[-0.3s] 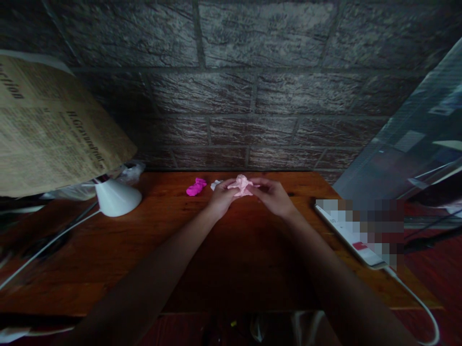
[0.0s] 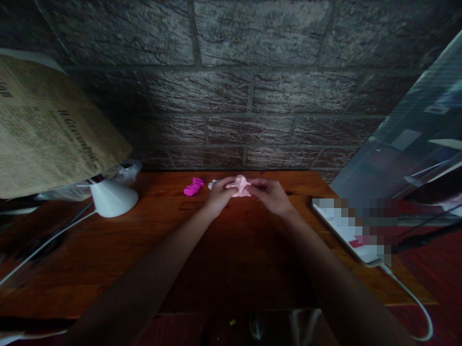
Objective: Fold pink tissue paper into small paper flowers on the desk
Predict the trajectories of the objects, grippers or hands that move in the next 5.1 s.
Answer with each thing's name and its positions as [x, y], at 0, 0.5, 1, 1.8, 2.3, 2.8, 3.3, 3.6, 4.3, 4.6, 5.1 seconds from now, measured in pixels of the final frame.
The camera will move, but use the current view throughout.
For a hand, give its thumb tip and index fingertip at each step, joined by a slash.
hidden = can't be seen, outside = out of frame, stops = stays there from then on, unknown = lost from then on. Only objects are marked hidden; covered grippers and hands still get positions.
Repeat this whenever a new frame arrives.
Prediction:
left hand: [239, 190]/[241, 180] [239, 176]/[240, 175] [242, 178]/[241, 178] [242, 187]/[238, 176] [237, 184]/[237, 181] [234, 181]/[232, 178] [235, 182]/[233, 179] [235, 181]/[232, 178] [237, 181]/[233, 178] [240, 183]/[237, 179] [241, 184]/[240, 177]
right hand: [245, 187]/[243, 186] [246, 185]/[246, 185] [247, 188]/[244, 185] [248, 185]/[246, 182] [248, 184]/[248, 177] [244, 183]/[245, 187] [243, 188]/[239, 190] [243, 187]/[238, 187] [245, 180]/[244, 183] [247, 180]/[250, 171] [242, 185]/[242, 176]

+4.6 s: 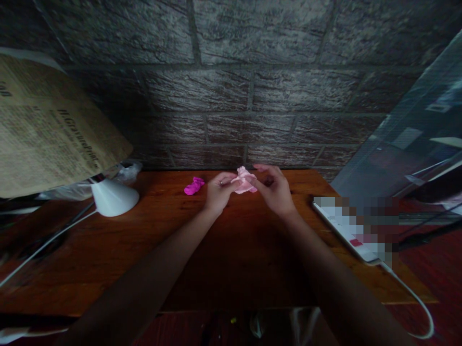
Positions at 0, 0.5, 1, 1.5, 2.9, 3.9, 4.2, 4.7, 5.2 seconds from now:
right hand: [247, 179]/[250, 170] [242, 184]/[243, 175] [243, 184]/[244, 179] [246, 181]/[246, 177] [245, 185]/[245, 182] [243, 187]/[242, 191] [243, 183]/[243, 194] [246, 188]/[243, 189] [247, 188]/[243, 189]

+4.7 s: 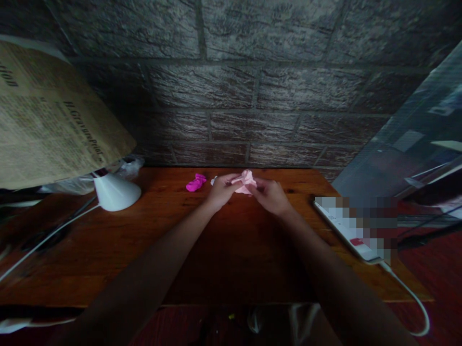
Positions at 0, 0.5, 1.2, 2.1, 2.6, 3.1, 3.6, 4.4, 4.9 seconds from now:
left hand: [244, 183]/[246, 176] [241, 185]/[245, 178] [241, 187]/[247, 183] [241, 185]/[243, 184] [236, 187]/[239, 184] [239, 187]/[239, 185] [237, 180]/[238, 181] stops
right hand: [248, 186]/[245, 187] [249, 186]/[245, 186] [247, 190]/[248, 188] [245, 186]/[244, 185] [240, 193]/[239, 186] [241, 188]/[241, 190] [244, 186]/[243, 184] [244, 188]/[243, 179] [246, 183]/[242, 187]

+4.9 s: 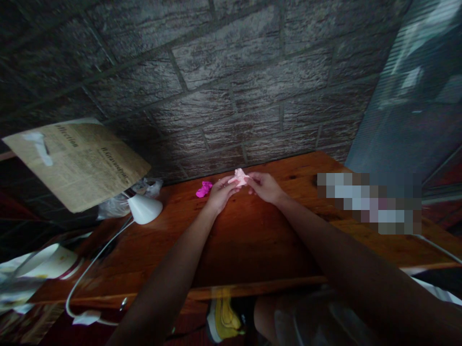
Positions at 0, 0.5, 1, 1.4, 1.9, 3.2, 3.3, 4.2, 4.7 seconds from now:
right hand: [245, 180]/[243, 184] [239, 188]/[238, 185] [242, 186]/[239, 186] [245, 182]/[244, 186] [245, 182]/[243, 183] [243, 187]/[240, 169] [242, 189]/[237, 170] [239, 171]/[238, 174] [235, 182]/[237, 172]

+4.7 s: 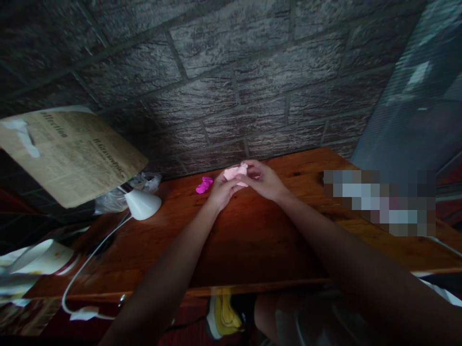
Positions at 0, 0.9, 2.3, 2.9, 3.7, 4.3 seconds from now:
light pink tissue paper: [237, 173] [235, 176] [239, 175] [244, 181] [245, 177] [246, 175]
left hand: [243, 178]/[238, 167] [241, 180]/[239, 176] [245, 172]/[242, 168] [252, 182]/[251, 177] [246, 172]/[250, 177] [249, 174]/[251, 185]
right hand: [236, 178]/[239, 168] [241, 164]/[239, 177] [243, 160]/[237, 174] [241, 169]/[245, 181] [240, 168]/[249, 189] [243, 163]/[251, 188]

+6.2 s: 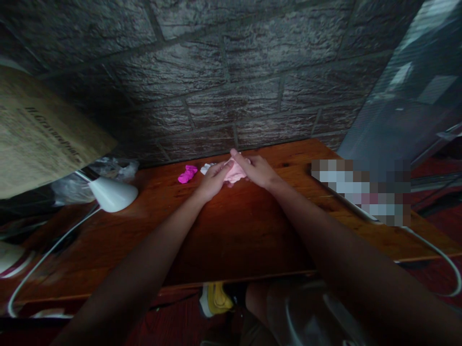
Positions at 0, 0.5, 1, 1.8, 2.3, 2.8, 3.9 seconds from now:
left hand: [236, 160]/[240, 170] [236, 167]/[240, 172] [243, 185]/[241, 183] [243, 181]/[242, 182] [246, 184]/[239, 188] [245, 185]/[240, 188] [238, 169]/[236, 171]
right hand: [229, 151]/[237, 175] [228, 152]/[230, 175] [227, 166]/[235, 183] [227, 156]/[234, 181] [230, 158]/[234, 178] [228, 156]/[233, 177] [229, 161]/[236, 172]

